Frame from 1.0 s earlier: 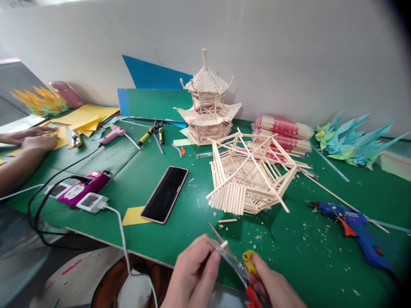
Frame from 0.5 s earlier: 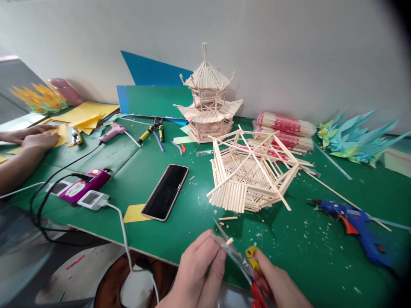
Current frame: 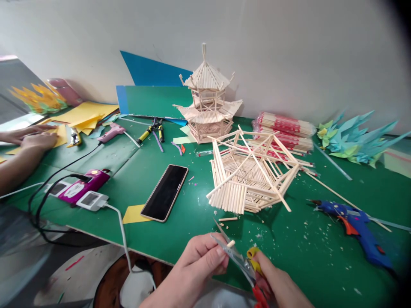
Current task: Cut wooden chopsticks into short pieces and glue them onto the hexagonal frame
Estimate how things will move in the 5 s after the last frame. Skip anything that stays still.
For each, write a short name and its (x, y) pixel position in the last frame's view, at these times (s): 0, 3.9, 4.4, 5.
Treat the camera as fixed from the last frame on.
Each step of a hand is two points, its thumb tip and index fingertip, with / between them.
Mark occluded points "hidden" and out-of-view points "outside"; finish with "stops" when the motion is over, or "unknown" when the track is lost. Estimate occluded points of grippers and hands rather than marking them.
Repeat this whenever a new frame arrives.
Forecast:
red and yellow handled scissors: (248, 271) (251, 255) (250, 254) (249, 251)
short wooden chopstick piece: (229, 245) hidden hidden (229, 225)
left hand: (227, 246)/(224, 270) (227, 235)/(230, 250) (225, 230)/(228, 243) (226, 227)/(224, 248)
right hand: (251, 260)/(244, 276) (246, 286)/(246, 285) unknown

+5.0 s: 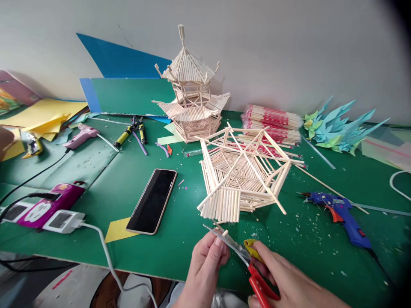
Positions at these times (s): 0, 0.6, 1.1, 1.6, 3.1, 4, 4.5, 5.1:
red and yellow handled scissors: (247, 260) (245, 254) (252, 243) (298, 236) (301, 233) stops
hexagonal chopstick frame: (243, 175) (243, 175) (243, 175) (243, 175) (243, 175) (239, 178) (246, 180) (256, 182)
short wooden chopstick piece: (224, 234) (225, 230) (215, 230) (212, 236) hidden hidden hidden hidden
left hand: (221, 238)/(221, 261) (226, 239)/(227, 255) (218, 233)/(218, 245) (215, 237)/(217, 247) (237, 243)/(243, 239) (207, 201)/(214, 186) (207, 185)/(204, 167) (203, 204)/(202, 183)
right hand: (260, 299)/(250, 265) (260, 285)/(248, 265) (263, 258)/(261, 255) (311, 257)/(311, 237) (302, 178)/(303, 171) (278, 179)/(275, 174) (285, 181)/(281, 176) (297, 186)/(290, 178)

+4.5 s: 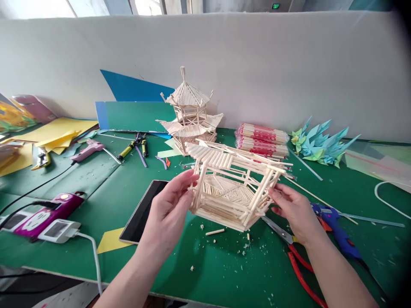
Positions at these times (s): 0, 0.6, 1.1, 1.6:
hexagonal chopstick frame: (232, 187) (239, 187) (233, 191) (224, 182)
left hand: (196, 189)/(195, 174) (190, 203)/(190, 185) (191, 205)/(190, 190) (188, 197)/(189, 190)
right hand: (270, 189)/(268, 185) (279, 192)/(275, 187) (275, 194)/(271, 188) (264, 185)/(259, 181)

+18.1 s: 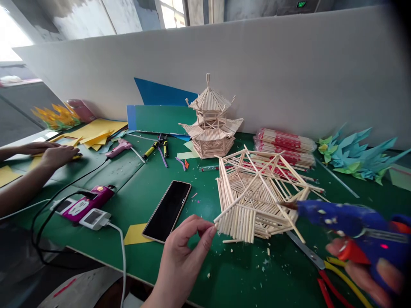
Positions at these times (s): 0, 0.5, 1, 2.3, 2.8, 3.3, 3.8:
left hand: (214, 230)/(216, 236) (214, 233)/(217, 233) (215, 228)/(215, 242) (217, 226)/(217, 240) (212, 227)/(213, 243) (218, 221)/(217, 231) (219, 219)/(215, 234)

